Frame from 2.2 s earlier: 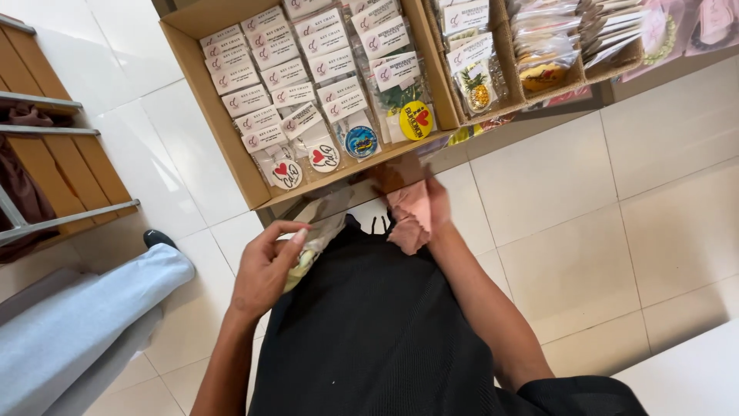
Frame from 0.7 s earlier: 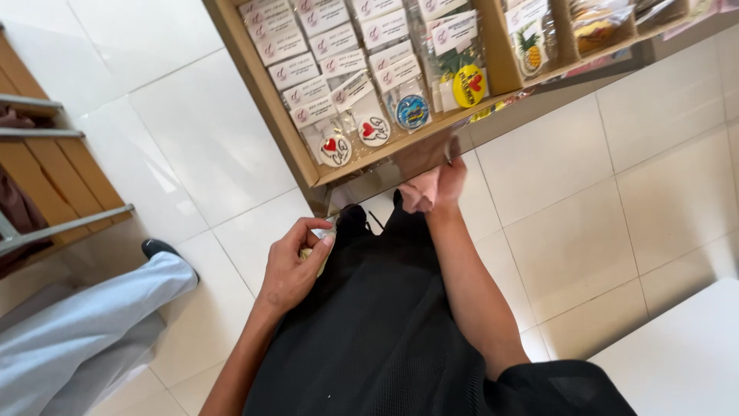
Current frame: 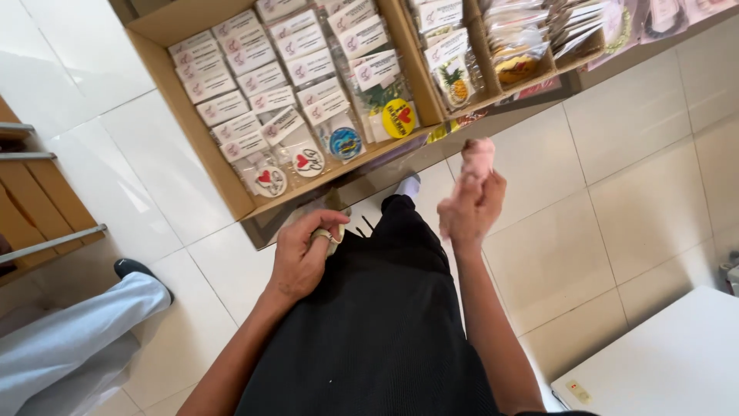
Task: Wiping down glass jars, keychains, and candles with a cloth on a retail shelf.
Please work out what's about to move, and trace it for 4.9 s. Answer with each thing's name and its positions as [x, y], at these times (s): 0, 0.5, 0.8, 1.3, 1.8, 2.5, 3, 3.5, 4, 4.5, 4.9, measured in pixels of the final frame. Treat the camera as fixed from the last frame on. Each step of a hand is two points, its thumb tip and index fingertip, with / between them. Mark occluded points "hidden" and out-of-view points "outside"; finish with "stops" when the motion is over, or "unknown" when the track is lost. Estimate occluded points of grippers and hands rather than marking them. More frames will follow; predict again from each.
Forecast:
pink cleaning cloth: [477, 162] [509, 122] [440, 159] [450, 156] [477, 138] [549, 104] [609, 102] [587, 137] [606, 134] [602, 130] [606, 121]
pale yellow and grey glove: [330, 237] [419, 223] [440, 212] [389, 211] [416, 182] [553, 181] [541, 159] [526, 135] [520, 133] [517, 130] [523, 151]
three-compartment cardboard tray of keychains: [514, 29] [514, 29] [514, 29] [514, 29] [514, 29] [514, 29] [514, 29] outside outside [502, 6] [503, 26]
left hand: [323, 237]/[344, 222] [425, 208]/[423, 203] [448, 216]/[444, 193] [406, 219]/[385, 211] [456, 202]/[441, 192] [558, 142]/[546, 140] [526, 116]/[514, 123] [495, 91]/[480, 99] [497, 91]/[496, 89] [494, 99]/[484, 95] [500, 120]/[491, 116]
right hand: [472, 180]/[473, 172] [506, 146]/[509, 122] [452, 185]/[441, 164] [460, 162]/[450, 138] [480, 149]/[477, 120] [561, 130]/[551, 104] [618, 110]/[606, 92] [603, 143]/[589, 128] [621, 139]/[606, 124] [615, 133]/[603, 119] [621, 122]/[607, 107]

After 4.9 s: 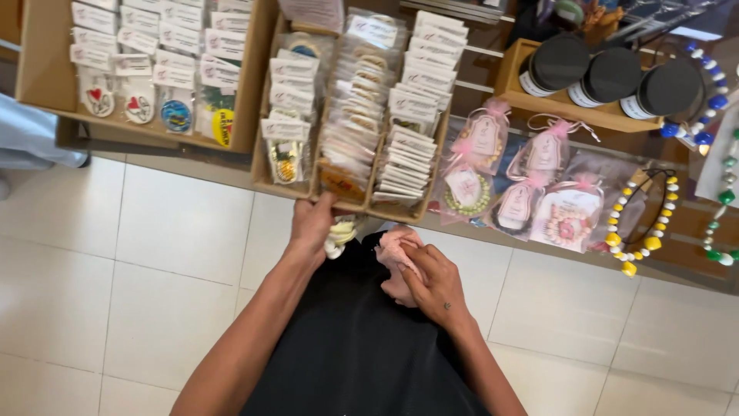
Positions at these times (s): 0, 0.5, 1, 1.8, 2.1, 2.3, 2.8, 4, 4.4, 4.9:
pink cleaning cloth: [396, 258] [418, 281] outside [314, 2] [356, 41] [349, 43] [326, 29] [403, 271] [360, 222] [335, 198]
pale yellow and grey glove: [339, 236] [338, 254] [324, 280] [292, 285] [293, 279] [290, 281] hidden [338, 243] [333, 230] [278, 230]
three-compartment cardboard tray of keychains: [358, 118] [350, 138] [350, 162] [351, 163] [348, 166] [347, 172] [358, 180] [374, 111] [371, 103] [368, 100]
left hand: [335, 195]/[340, 190] [331, 219]/[334, 221] [331, 243]/[333, 246] [318, 252]/[324, 243] [316, 253]/[325, 246] [314, 254]/[319, 238] [324, 264]/[326, 238] [345, 196]/[367, 219] [334, 180]/[351, 192] [285, 194]/[291, 191]
right hand: [405, 267]/[406, 247] [432, 277]/[425, 268] outside [345, 17]/outside [358, 32]/[355, 42] [361, 40]/[363, 36] [350, 41]/[358, 49] [416, 277]/[417, 264] [342, 252]/[337, 238] [312, 230]/[300, 215]

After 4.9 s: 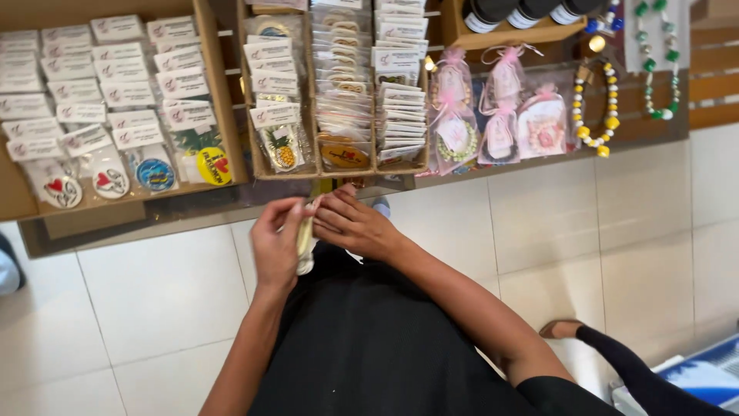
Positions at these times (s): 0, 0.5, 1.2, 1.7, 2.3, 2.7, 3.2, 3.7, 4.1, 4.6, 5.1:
pink cleaning cloth: [344, 193] [282, 202] [325, 202] [383, 194] [425, 208] [401, 202] [403, 194] [406, 191] [404, 191] [408, 208] [449, 209]
pale yellow and grey glove: [306, 243] [274, 270] [344, 257] [390, 228] [329, 233] [277, 212] [272, 213] [267, 223] [267, 226] [308, 227] [359, 212]
left hand: [299, 207]/[301, 202] [260, 231]/[266, 225] [338, 243]/[332, 222] [381, 228]/[361, 214] [309, 190]/[282, 189] [285, 187]/[241, 173] [282, 193]/[235, 164] [243, 201]/[236, 196] [257, 204]/[242, 184] [312, 218]/[311, 207] [395, 219]/[390, 213]
right hand: [335, 231]/[319, 222] [297, 224]/[279, 209] [346, 217]/[333, 201] [398, 216]/[383, 193] [431, 200]/[432, 169] [415, 173]/[422, 146] [418, 162]/[423, 142] [421, 156]/[425, 138] [423, 156]/[423, 140] [425, 185]/[424, 169] [463, 192]/[458, 177]

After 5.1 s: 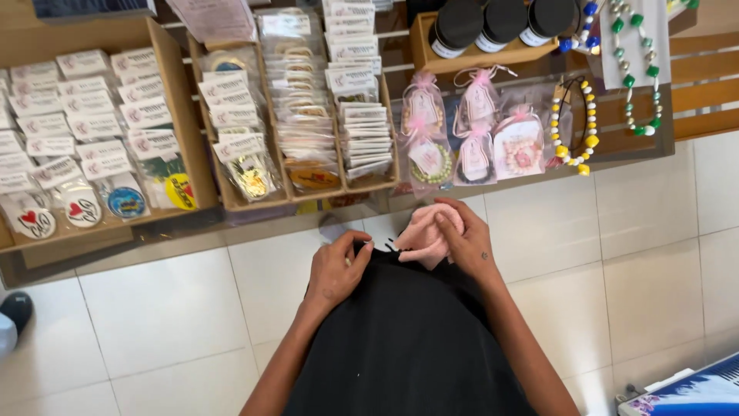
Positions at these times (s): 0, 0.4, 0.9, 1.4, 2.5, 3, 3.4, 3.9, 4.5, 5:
pink cleaning cloth: [426, 235] [476, 231] [503, 231] [492, 234] [416, 168] [428, 204] [463, 229] [489, 210] [524, 218] [546, 232]
pale yellow and grey glove: [335, 239] [376, 226] [427, 211] [425, 225] [380, 280] [393, 267] [398, 253] [403, 235] [410, 215] [391, 178]
pink pouch with green bead bracelet: [427, 159] [427, 159] [427, 159] [419, 168] [363, 225] [382, 213] [425, 195] [420, 177] stops
left hand: [370, 246]/[367, 239] [426, 209]/[408, 194] [427, 188]/[416, 194] [422, 182]/[402, 182] [372, 245]/[360, 233] [392, 231]/[379, 215] [433, 208]/[421, 191] [427, 188]/[413, 174] [422, 128]/[411, 129] [430, 83]/[405, 86]
right hand: [438, 218]/[435, 203] [491, 213]/[485, 198] [515, 212]/[507, 199] [504, 215]/[495, 202] [425, 192]/[417, 165] [440, 210]/[434, 195] [467, 207]/[453, 198] [497, 189]/[484, 178] [537, 200]/[523, 188] [562, 212]/[548, 198]

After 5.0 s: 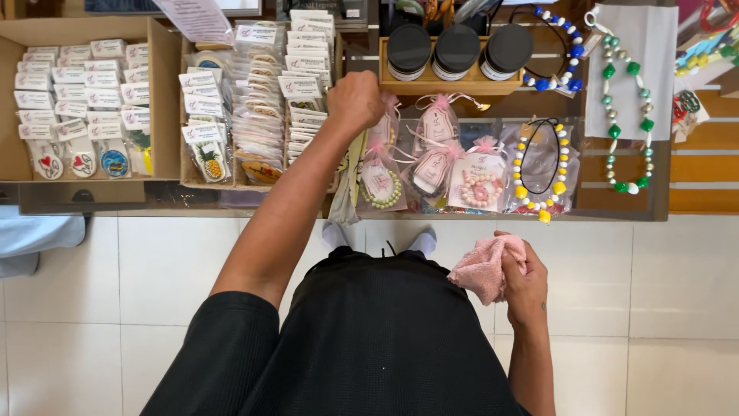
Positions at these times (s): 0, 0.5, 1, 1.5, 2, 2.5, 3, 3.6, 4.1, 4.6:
pink cleaning cloth: [486, 267] [461, 212] [360, 111] [358, 114] [365, 120] [381, 257] [383, 259] [380, 255] [372, 247] [426, 252]
pale yellow and grey glove: [346, 183] [345, 181] [283, 196] [254, 207] [271, 197] [316, 174] [328, 175] [327, 180] [337, 219] [323, 215]
pink pouch with peach bead bracelet: [385, 122] [380, 95] [282, 76] [254, 107] [284, 89] [355, 85] [378, 116] stops
left hand: [394, 99]/[373, 98] [374, 68]/[362, 65] [259, 39]/[237, 45] [226, 77]/[207, 83] [257, 59]/[242, 68] [348, 49]/[331, 50] [376, 86]/[368, 86] [382, 92]/[370, 87] [377, 152]/[362, 151] [405, 225]/[392, 219]
right hand: [505, 249]/[497, 233] [478, 204]/[473, 179] [373, 138]/[357, 114] [377, 124]/[361, 112] [371, 135]/[363, 117] [379, 260]/[379, 243] [386, 262]/[381, 244] [383, 257]/[377, 233] [377, 251]/[370, 212] [436, 253]/[437, 221]

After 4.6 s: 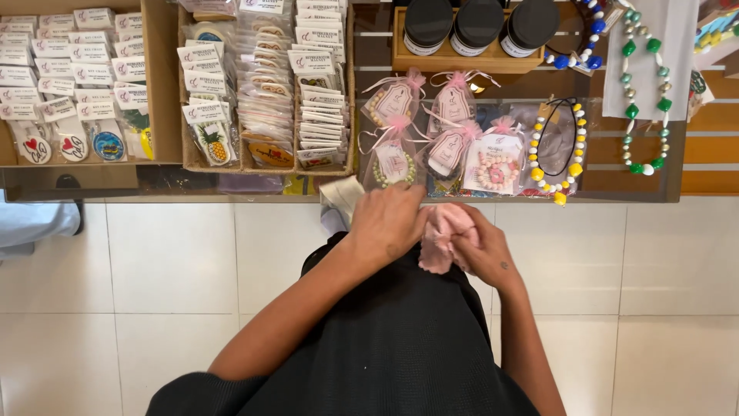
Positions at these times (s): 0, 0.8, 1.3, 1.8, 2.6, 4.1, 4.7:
pink cleaning cloth: [445, 236] [485, 239] [510, 193] [440, 150] [545, 152] [575, 216] [558, 167]
pale yellow and grey glove: [342, 199] [420, 202] [436, 183] [327, 248] hidden [420, 156] [421, 147]
pink pouch with black bead bracelet: [448, 151] [460, 156] [468, 179] [376, 225] [415, 187] [437, 168] [437, 168]
pink pouch with grey bead bracelet: [451, 104] [451, 104] [451, 104] [451, 104] [451, 104] [471, 105] [469, 85]
left hand: [428, 209]/[414, 202] [461, 140]/[456, 131] [465, 167]/[455, 164] [358, 221]/[344, 215] [413, 169]/[401, 168] [465, 89]/[467, 77] [468, 60]/[472, 51]
right hand: [456, 236]/[456, 204] [497, 245]/[492, 214] [511, 205]/[530, 174] [439, 186]/[428, 157] [525, 158]/[553, 145] [565, 222]/[581, 203] [541, 177]/[568, 154]

